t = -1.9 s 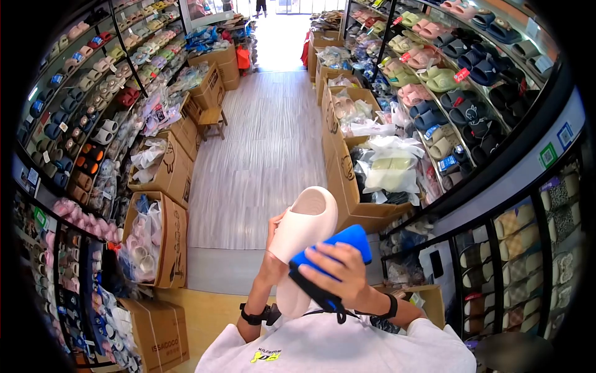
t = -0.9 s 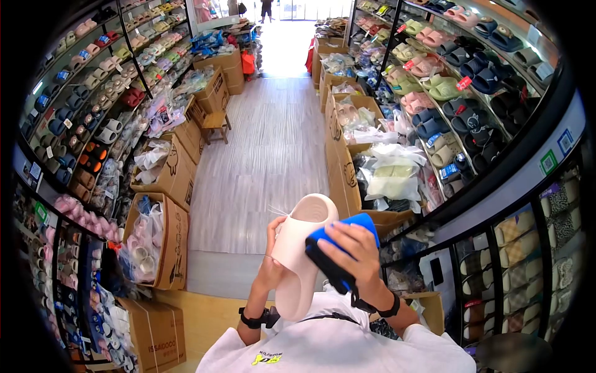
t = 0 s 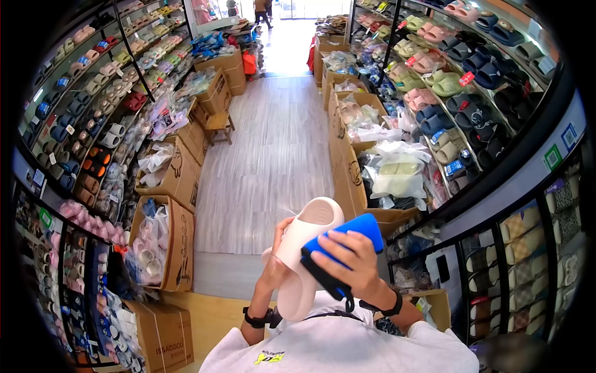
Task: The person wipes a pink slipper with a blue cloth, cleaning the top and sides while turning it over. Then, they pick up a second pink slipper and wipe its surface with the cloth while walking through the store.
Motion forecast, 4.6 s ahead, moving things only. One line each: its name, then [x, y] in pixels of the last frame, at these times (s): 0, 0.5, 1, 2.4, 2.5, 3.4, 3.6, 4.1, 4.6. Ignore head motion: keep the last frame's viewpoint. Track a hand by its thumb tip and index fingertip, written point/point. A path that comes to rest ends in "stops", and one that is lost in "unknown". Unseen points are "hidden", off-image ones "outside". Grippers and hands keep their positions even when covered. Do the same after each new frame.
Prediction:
pair of pink slippers: [297, 252] [290, 255] [306, 256] hidden hidden [365, 223] [392, 212] [439, 215] [463, 205]
blue cloth with black edge: [341, 254] [335, 247] [356, 236] [316, 265] [320, 251] [405, 213] [423, 219] [462, 229] [470, 220]
right hand: [328, 261]/[317, 249] [322, 258]/[310, 243] [342, 241]/[335, 223] [303, 279]/[288, 280] [306, 268]/[293, 262] [392, 223]/[393, 207] [411, 227]/[411, 215] [451, 231]/[457, 217] [460, 216]/[466, 203]

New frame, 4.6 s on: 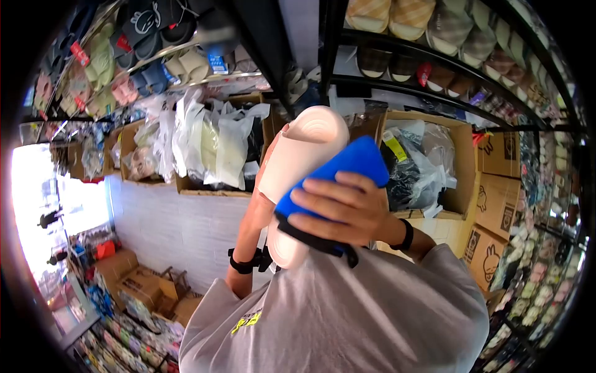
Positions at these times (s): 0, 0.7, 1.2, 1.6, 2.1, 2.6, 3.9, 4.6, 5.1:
pair of pink slippers: [292, 173] [303, 118] [324, 91] [332, 81] [333, 63] [331, 72] hidden [320, 85] [318, 83]
blue cloth with black edge: [332, 193] [347, 138] [372, 108] [378, 92] [379, 64] [383, 54] [367, 75] [361, 81] [353, 79]
left hand: [259, 195]/[287, 124] [284, 124]/[307, 79] [319, 92]/[322, 59] [315, 74]/[327, 56] [315, 52]/[326, 42] [320, 55]/[326, 49] unknown
right hand: [315, 216]/[296, 207] [322, 147]/[324, 116] [356, 119]/[346, 93] [363, 109]/[351, 88] [358, 80]/[356, 56] [360, 63]/[368, 39] [352, 85]/[347, 63] [346, 90]/[339, 71] [337, 93]/[329, 75]

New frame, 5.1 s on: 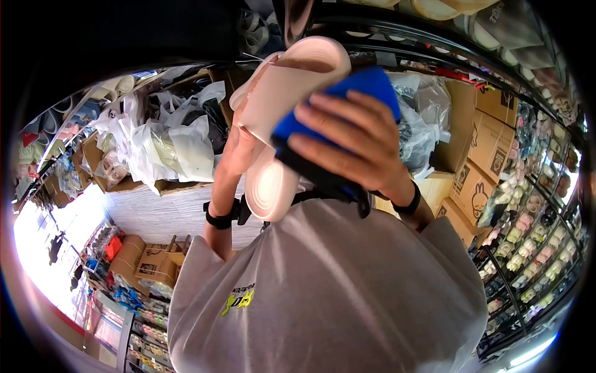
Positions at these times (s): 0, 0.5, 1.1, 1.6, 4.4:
blue cloth with black edge: [337, 129] [340, 126] [345, 120] [339, 132] [351, 116]
right hand: [311, 152]/[294, 135] [308, 140]/[297, 115] [310, 137]/[300, 106] [306, 153]/[293, 133] [318, 127]/[311, 95]

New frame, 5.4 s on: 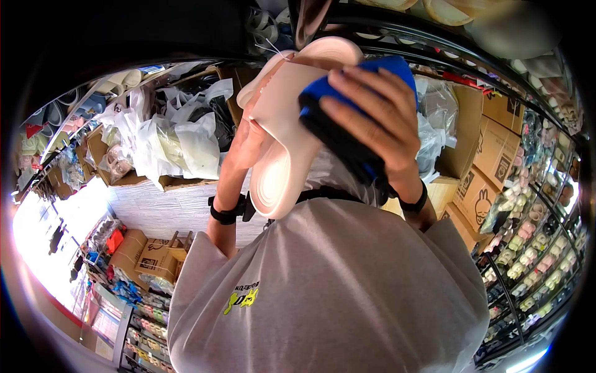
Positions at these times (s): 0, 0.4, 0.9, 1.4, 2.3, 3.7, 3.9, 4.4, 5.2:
pair of pink slippers: [283, 112] [282, 112] [290, 108] [274, 141] [295, 234] [431, 301] [450, 297] [487, 286] [529, 226]
blue cloth with black edge: [359, 114] [358, 119] [347, 137] [345, 161] [392, 251] [421, 317] [439, 320] [477, 301] [528, 252]
left hand: [258, 121]/[294, 61] [249, 122]/[291, 54] [256, 118]/[295, 64] [285, 157]/[284, 103] [294, 252]/[280, 167] [428, 315]/[450, 278] unknown
right hand: [329, 129]/[321, 97] [326, 129]/[317, 99] [315, 161]/[298, 148] [344, 183]/[336, 174] [353, 246]/[372, 240] [414, 316]/[418, 320] [436, 314]/[443, 321] [477, 296]/[482, 299] [524, 253]/[529, 251]

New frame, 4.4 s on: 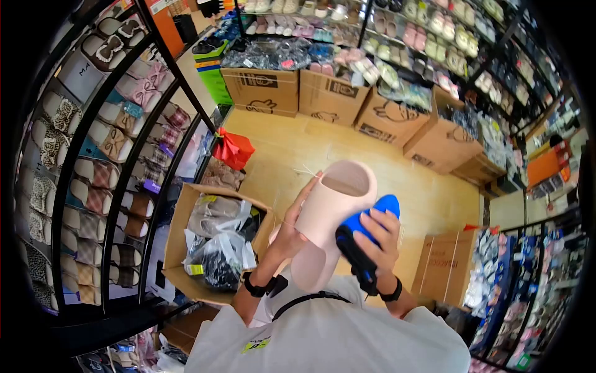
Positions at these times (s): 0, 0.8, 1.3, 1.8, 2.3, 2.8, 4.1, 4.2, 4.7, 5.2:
pair of pink slippers: [323, 216] [249, 114] [230, 90] [224, 56] hidden hidden [237, 32] [234, 31] [215, 28] [197, 23]
blue cloth with black edge: [368, 238] [258, 111] [244, 69] [244, 53] [235, 33] [232, 29] [252, 19] [250, 13] [227, 12] [205, 10]
left hand: [311, 236]/[314, 172] [224, 118]/[244, 114] [212, 88]/[220, 94] [216, 51]/[211, 62] unknown
right hand: [347, 241]/[350, 231] [254, 128]/[236, 123] [244, 79]/[231, 79] [243, 63]/[232, 59] [234, 41]/[222, 38] [228, 38]/[219, 33] [250, 24]/[242, 21] [247, 19]/[241, 14] [224, 19]/[218, 16] [204, 15]/[198, 13]

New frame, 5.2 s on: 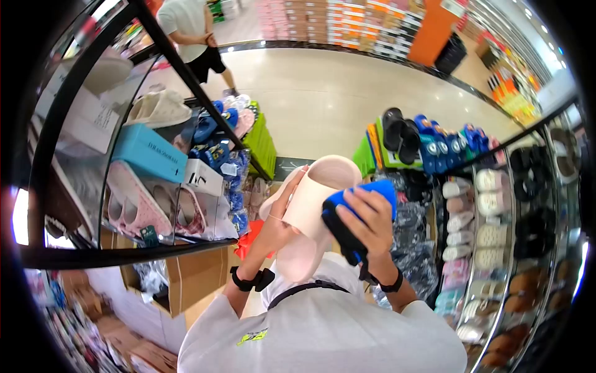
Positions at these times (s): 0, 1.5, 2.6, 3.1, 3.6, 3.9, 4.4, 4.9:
pair of pink slippers: [307, 213] hidden hidden [357, 14] [360, 14] [352, 15] [365, 14] hidden
blue cloth with black edge: [359, 218] [262, 60] [358, 8] outside outside [343, 5] [364, 11] [403, 20]
right hand: [342, 223]/[338, 205] [259, 71]/[246, 65] [341, 10]/[342, 2] [337, 0]/outside [348, 2]/outside [333, 6]/outside [355, 11]/[358, 3] [395, 17]/[398, 11]

